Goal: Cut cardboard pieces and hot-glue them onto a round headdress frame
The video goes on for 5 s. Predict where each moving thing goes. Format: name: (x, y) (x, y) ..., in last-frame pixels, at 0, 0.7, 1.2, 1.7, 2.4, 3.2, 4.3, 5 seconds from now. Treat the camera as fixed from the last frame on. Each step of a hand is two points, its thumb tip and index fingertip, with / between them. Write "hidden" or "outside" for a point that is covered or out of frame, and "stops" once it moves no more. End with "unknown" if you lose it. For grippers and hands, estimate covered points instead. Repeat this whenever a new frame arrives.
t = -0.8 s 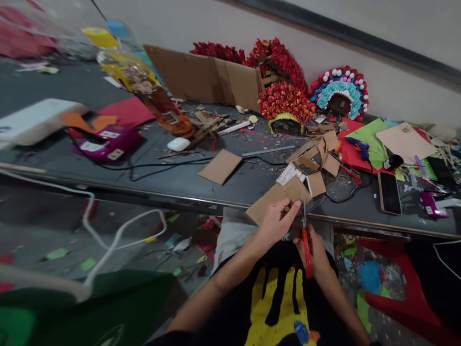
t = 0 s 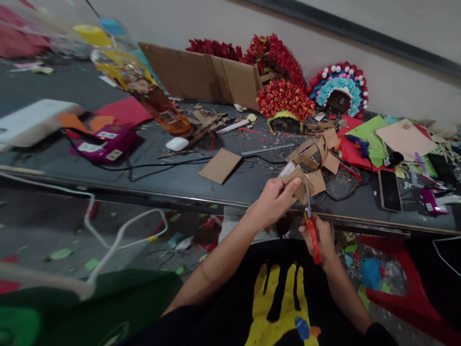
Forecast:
red and yellow scissors: (311, 223) (314, 223) (319, 212) (342, 216) (331, 213) (335, 211) (349, 190) (351, 193)
brown cardboard sheet: (279, 194) (280, 199) (282, 199) (282, 203) (282, 203) (282, 204) (286, 223) (261, 202)
small cardboard triangle: hidden hidden hidden hidden hidden hidden (304, 188) (316, 194)
left hand: (300, 183)/(289, 199) (305, 183)/(294, 199) (311, 188)/(297, 203) (305, 191)/(300, 187) (302, 190)/(300, 195) (304, 194)/(301, 199) (301, 193)/(297, 204) (284, 189)/(280, 198)
right hand: (298, 226)/(299, 226) (301, 220)/(304, 227) (310, 212)/(312, 215) (333, 218)/(335, 207) (328, 221)/(325, 207) (333, 217)/(333, 214) (349, 192)/(356, 190) (319, 198)/(314, 191)

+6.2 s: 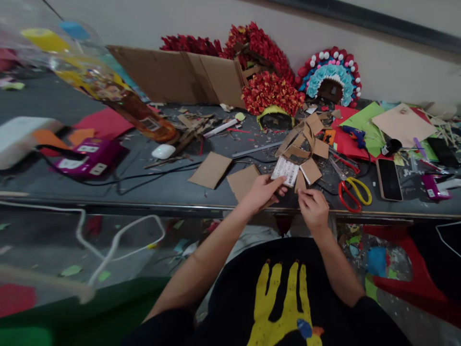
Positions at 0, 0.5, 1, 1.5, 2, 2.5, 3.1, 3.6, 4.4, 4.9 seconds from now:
red and yellow scissors: (349, 187) (349, 187) (352, 181) (322, 234) (313, 230) (311, 229) (309, 228) (308, 227) (307, 221) (309, 218)
small cardboard triangle: (300, 183) (299, 189) (304, 183) (302, 179) (302, 183) (303, 184) (300, 188) (301, 191) (299, 192) (303, 194)
left hand: (288, 178)/(285, 185) (298, 191)/(292, 196) (300, 189)/(296, 191) (294, 188)/(289, 198) (296, 192)/(293, 200) (296, 189)/(292, 197) (297, 188)/(293, 203) (299, 192)/(296, 208) (297, 192)/(289, 207) (302, 196)/(295, 211)
right hand: (302, 196)/(295, 193) (330, 196)/(331, 187) (350, 189)/(356, 183) (327, 258)/(309, 226) (311, 246)/(302, 219) unknown

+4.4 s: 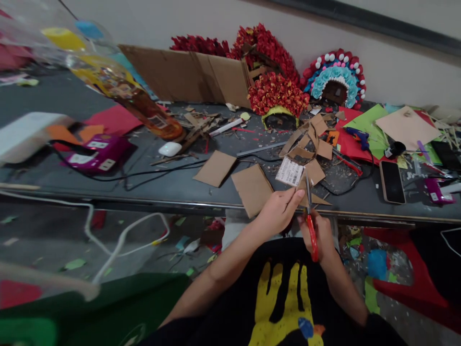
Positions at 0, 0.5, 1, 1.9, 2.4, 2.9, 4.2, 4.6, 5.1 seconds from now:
red and yellow scissors: (310, 221) (312, 218) (323, 203) (348, 183) stops
small cardboard triangle: (303, 192) (307, 194) (302, 187) (305, 187) (303, 185) (302, 182) (288, 183) stops
narrow cardboard triangle: (319, 201) (319, 201) (319, 201) hidden hidden hidden (319, 195) (310, 198) (295, 187)
round cardboard headdress frame: (305, 150) (305, 150) (305, 150) (305, 150) (305, 150) (305, 150) (295, 153) (292, 151) (291, 150)
left hand: (302, 192)/(293, 207) (306, 195)/(298, 211) (301, 186)/(295, 204) (309, 192)/(301, 201) (299, 188)/(296, 190) (300, 182)/(299, 185) (286, 185)/(283, 188) (284, 185)/(281, 190) (288, 185)/(284, 189)
right hand: (299, 218)/(298, 222) (298, 216)/(299, 222) (315, 203)/(320, 208) (309, 198)/(308, 191) (307, 192)/(306, 185) (305, 188)/(305, 182) (320, 193)/(322, 188) (308, 202)/(303, 195) (299, 194)/(298, 186)

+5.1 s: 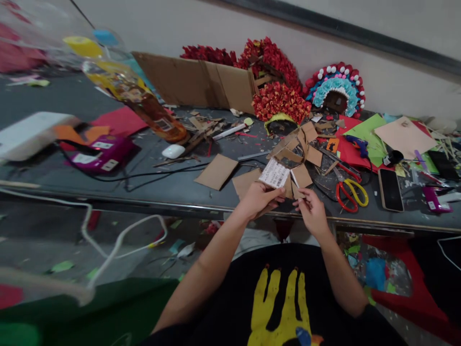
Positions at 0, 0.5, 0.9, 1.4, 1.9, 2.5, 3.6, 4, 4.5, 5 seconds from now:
small cardboard triangle: (287, 188) (287, 188) (286, 187) (286, 188) (283, 189) (282, 188) (281, 189) (281, 189) (278, 194) (283, 197)
narrow cardboard triangle: (296, 192) (295, 190) (293, 188) (292, 187) (290, 190) (289, 189) (288, 190) (288, 190) (286, 196) (290, 199)
left hand: (288, 191)/(284, 194) (287, 190)/(282, 193) (286, 190)/(282, 193) (285, 190)/(280, 193) (281, 192)/(276, 194) (280, 191)/(277, 193) (281, 192)/(276, 193) (280, 191)/(275, 196) (279, 197)/(274, 201) (282, 203)/(278, 204)
right hand: (299, 199)/(297, 192) (296, 197)/(301, 194) (294, 195)/(297, 191) (292, 194)/(297, 192) (290, 194)/(295, 193) (289, 192)/(292, 191) (289, 194)/(291, 194) (287, 194)/(286, 195) (283, 200)/(284, 203) (288, 208)/(288, 212)

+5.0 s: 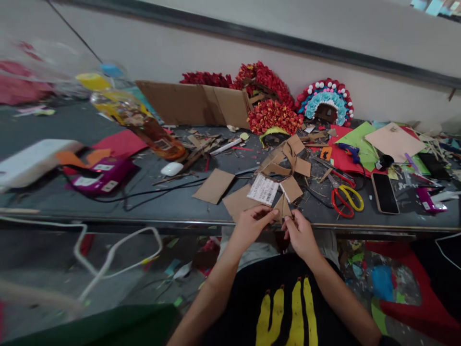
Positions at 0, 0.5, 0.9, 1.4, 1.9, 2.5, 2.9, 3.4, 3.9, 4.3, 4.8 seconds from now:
small cardboard triangle: (279, 207) (273, 190) (281, 196) (285, 190) (287, 182) (289, 180) (295, 184) (290, 183) stops
narrow cardboard triangle: (286, 209) (281, 192) (290, 197) (308, 200) stops
round cardboard headdress frame: (282, 171) (282, 164) (281, 160) stops
blue hot glue gun: (351, 152) (351, 152) (351, 152) (351, 152) (349, 149) (352, 151) (338, 166) (346, 148) (338, 150) (334, 150) (335, 154)
left hand: (279, 212)/(275, 214) (277, 197)/(272, 198) (288, 201)/(286, 200) (291, 194)/(287, 194) (288, 184)/(286, 184) (289, 183)/(289, 180) (295, 187)/(291, 187) (290, 188)/(286, 188) stops
right hand: (285, 218)/(286, 222) (279, 201)/(278, 203) (288, 207)/(286, 212) (313, 206)/(312, 210) (351, 155)/(355, 157) (343, 166)/(355, 158) (330, 178)/(344, 171) (346, 159)/(358, 149) (342, 161)/(349, 150) (344, 159)/(346, 149) (349, 157)/(345, 151)

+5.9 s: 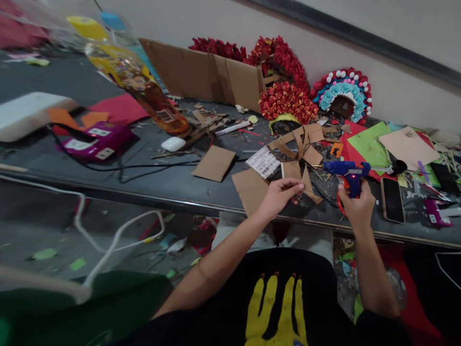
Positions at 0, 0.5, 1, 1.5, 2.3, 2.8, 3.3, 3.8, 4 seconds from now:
small cardboard triangle: (307, 182) (309, 183) (308, 182) (307, 180) (306, 178) (304, 177) (301, 175) (293, 174) (293, 174)
blue hot glue gun: (348, 171) (348, 173) (348, 174) (348, 176) (348, 179) (348, 181) (346, 183) (370, 155) (363, 158)
left hand: (306, 186)/(303, 186) (309, 188)/(305, 187) (308, 187)/(304, 186) (306, 186)/(303, 185) (304, 184)/(301, 182) (305, 181)/(298, 180) (300, 178)/(295, 178) (292, 177)/(289, 176) (292, 178)/(289, 176)
right hand: (341, 186)/(350, 181) (341, 187)/(350, 182) (342, 188)/(350, 183) (342, 190)/(349, 185) (343, 193)/(350, 189) (344, 194)/(349, 190) (344, 194)/(354, 189) (372, 163)/(377, 160) (357, 169)/(361, 166)

